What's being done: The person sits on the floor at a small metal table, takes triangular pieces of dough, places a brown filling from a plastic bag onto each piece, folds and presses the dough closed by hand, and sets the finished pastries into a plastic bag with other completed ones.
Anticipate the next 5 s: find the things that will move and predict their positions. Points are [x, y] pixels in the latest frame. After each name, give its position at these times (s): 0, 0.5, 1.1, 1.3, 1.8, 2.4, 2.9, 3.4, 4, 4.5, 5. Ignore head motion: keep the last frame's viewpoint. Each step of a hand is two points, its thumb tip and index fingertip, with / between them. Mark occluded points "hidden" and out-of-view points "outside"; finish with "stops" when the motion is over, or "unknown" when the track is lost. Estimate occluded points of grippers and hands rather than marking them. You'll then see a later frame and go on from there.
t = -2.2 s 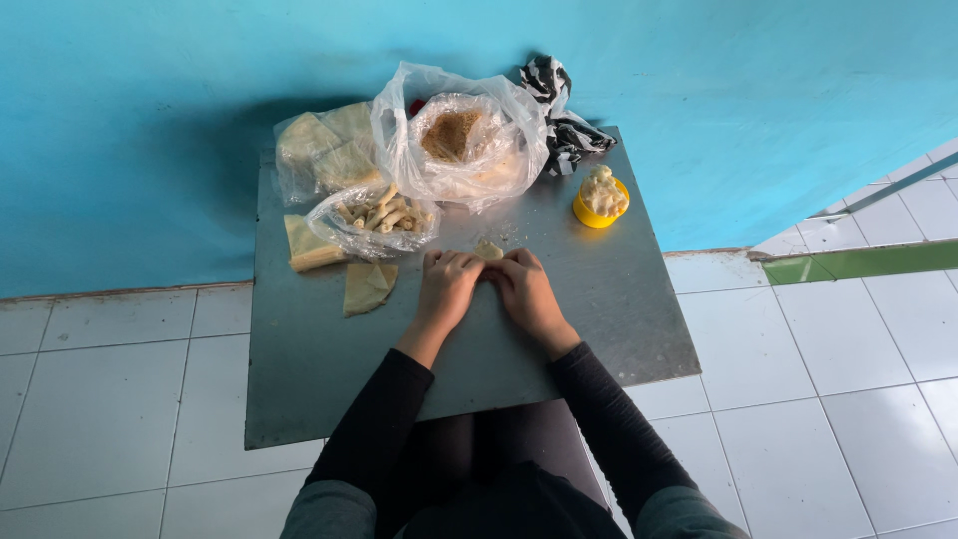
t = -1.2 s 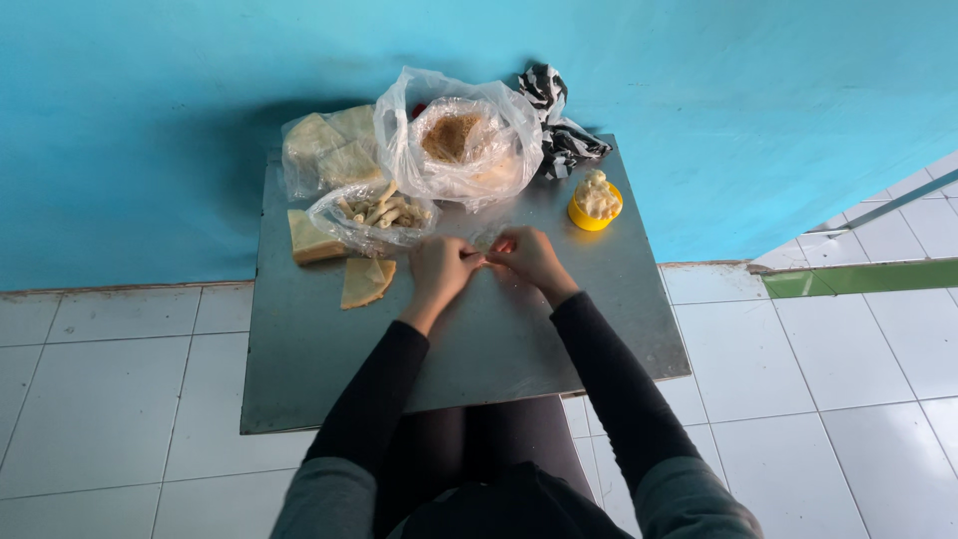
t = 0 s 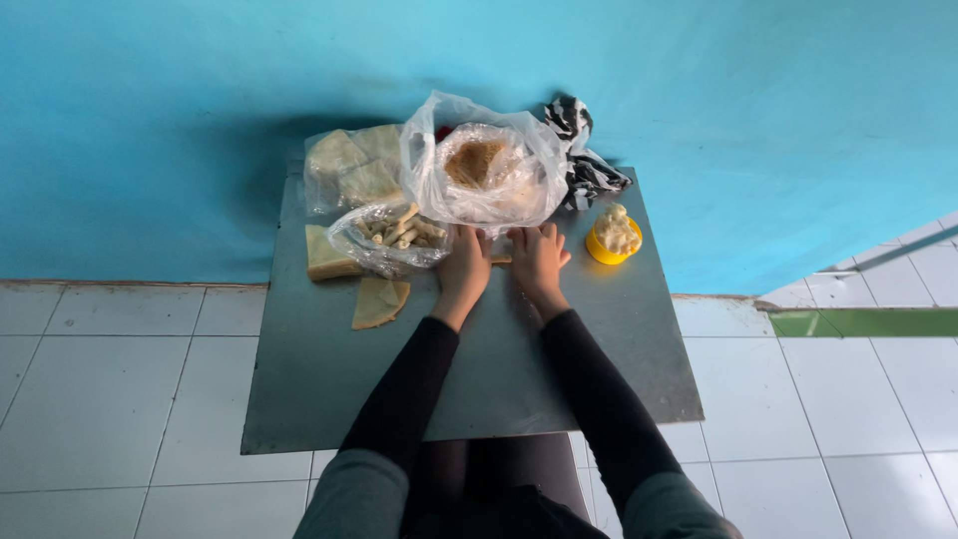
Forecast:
triangular dough wrapper: hidden hidden hidden [398, 296] [504, 278] [504, 292] [500, 290] [492, 298] [490, 292] [501, 292] [501, 292]
left hand: [493, 232]/[480, 224] [383, 323]/[363, 304] [368, 329]/[326, 296] [395, 320]/[381, 290] [497, 273]/[480, 246] [495, 289]/[488, 268] [480, 293]/[469, 274] [481, 294]/[468, 278] [482, 294]/[468, 280] [483, 290]/[468, 286] [485, 301]/[469, 295]
right hand: [507, 232]/[515, 229] [412, 224]/[415, 215] [353, 316]/[355, 308] [425, 281]/[426, 271] [530, 277]/[526, 266] [571, 282]/[581, 267] [613, 265]/[614, 252] [518, 300]/[490, 269] [506, 297]/[482, 271] [505, 212]/[507, 177] [488, 151]/[483, 152]

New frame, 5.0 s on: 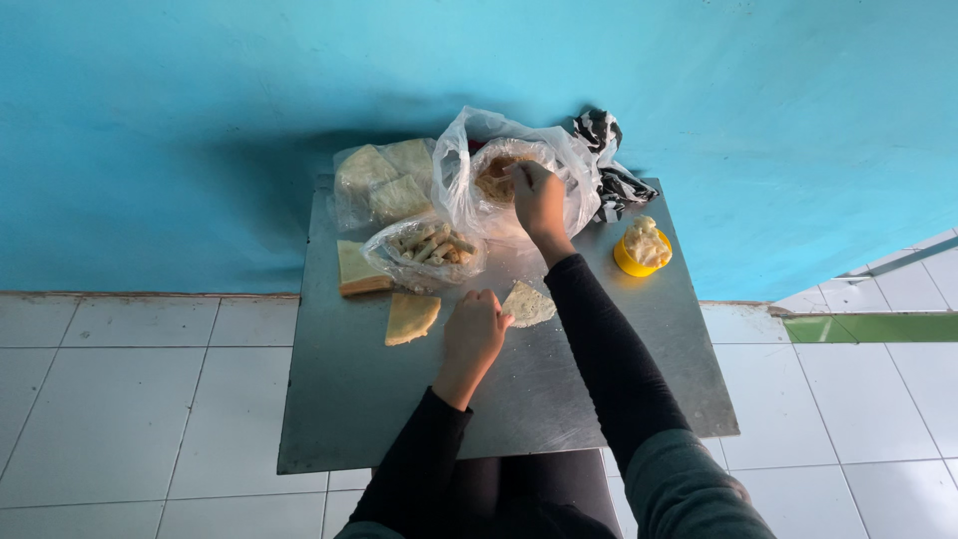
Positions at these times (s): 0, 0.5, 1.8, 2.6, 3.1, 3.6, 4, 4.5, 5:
left hand: [512, 314]/[496, 309] [506, 306]/[500, 298] [500, 303]/[502, 294] [521, 309]/[514, 304] [520, 323]/[515, 312] [515, 295]/[510, 291] [523, 307]/[514, 305] [523, 305]/[515, 295] [516, 288]/[507, 284]
right hand: [514, 164]/[508, 165] [574, 187]/[561, 189] [592, 215]/[578, 212] [548, 309]/[551, 303] [528, 319]/[523, 307] [521, 300]/[524, 295] [527, 314]/[526, 303] [521, 298]/[524, 290] [517, 290]/[528, 282]

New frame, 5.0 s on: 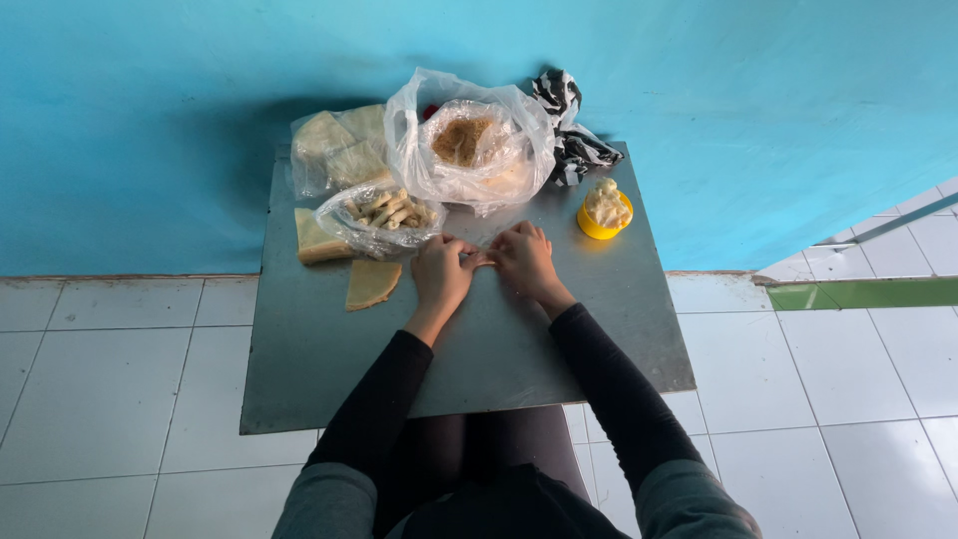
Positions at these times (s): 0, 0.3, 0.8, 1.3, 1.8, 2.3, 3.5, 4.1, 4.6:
triangular dough wrapper: hidden hidden hidden hidden hidden [386, 253] [494, 267] stops
left hand: [483, 254]/[474, 251] [482, 251]/[471, 245] [478, 229]/[469, 226] [376, 309]/[352, 292] [368, 306]/[353, 297] [365, 307]/[354, 292] [475, 285]/[473, 269] stops
right hand: [486, 257]/[497, 249] [491, 248]/[496, 242] [502, 214]/[499, 210] [414, 203]/[421, 195] [369, 307]/[370, 294] [390, 247]/[391, 246] [600, 246]/[593, 212] [600, 237]/[607, 224] [509, 266]/[492, 250]

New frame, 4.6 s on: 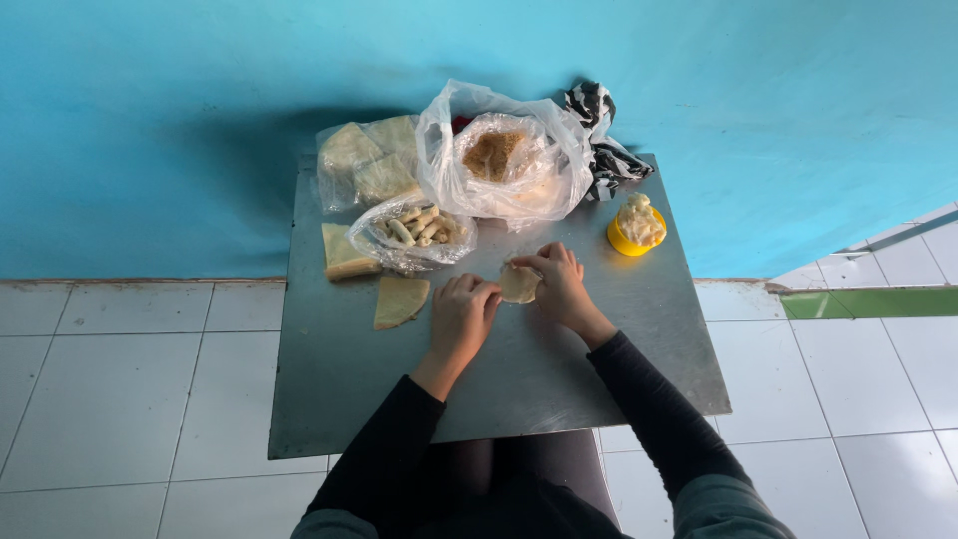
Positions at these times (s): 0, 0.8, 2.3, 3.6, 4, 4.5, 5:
small clear plastic spoon: hidden hidden hidden [547, 266] [543, 274] [546, 290] [531, 291]
left hand: [499, 299]/[497, 291] [500, 299]/[498, 291] [500, 294]/[493, 287] [496, 288]/[491, 284] [493, 281]/[484, 275] [494, 281]/[489, 272] [486, 276]/[485, 266]
right hand: [533, 280]/[516, 264] [538, 282]/[511, 258] [503, 134]/[515, 104] [583, 266]/[583, 249] [568, 278]/[568, 257] [571, 294]/[562, 276] [554, 301]/[546, 282]

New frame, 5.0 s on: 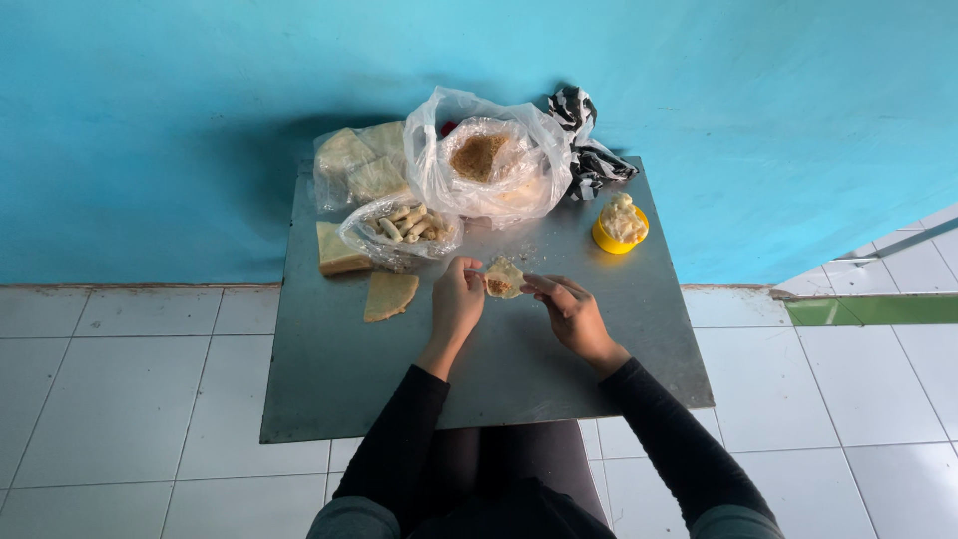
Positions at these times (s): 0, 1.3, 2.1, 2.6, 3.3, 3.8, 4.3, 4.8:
left hand: [476, 274]/[475, 265] [497, 278]/[486, 263] [499, 282]/[494, 270] [500, 296]/[497, 282] [495, 288]/[500, 283] [503, 275]/[499, 272] [501, 282]/[496, 277] [505, 276]/[496, 268]
right hand: [539, 296]/[530, 277] [580, 246]/[580, 227] [535, 287]/[538, 256] [515, 289]/[522, 257] [513, 287]/[511, 257] [501, 277]/[503, 236] [511, 288]/[513, 248] [515, 268]/[512, 236]

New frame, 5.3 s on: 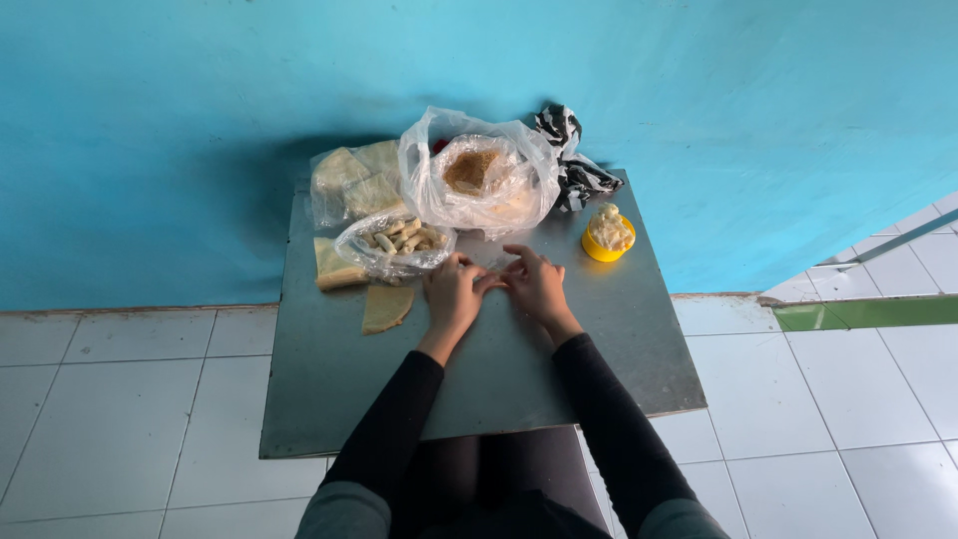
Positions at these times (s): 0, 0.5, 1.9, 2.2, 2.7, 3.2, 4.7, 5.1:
triangular dough wrapper: hidden hidden hidden hidden [382, 275] [466, 288] [507, 301] [513, 318]
left hand: [496, 279]/[486, 274] [490, 249]/[472, 246] [380, 338]/[363, 328] [374, 324]/[367, 324] [384, 326]/[367, 327] [436, 302]/[465, 305] [506, 318]/[503, 305] [513, 323]/[507, 314]
right hand: [501, 276]/[505, 247] [504, 251]/[528, 230] [400, 327]/[381, 300] [391, 326]/[375, 304] [391, 285]/[379, 267] [480, 297]/[476, 270] [516, 323]/[525, 295] [522, 316]/[528, 292]

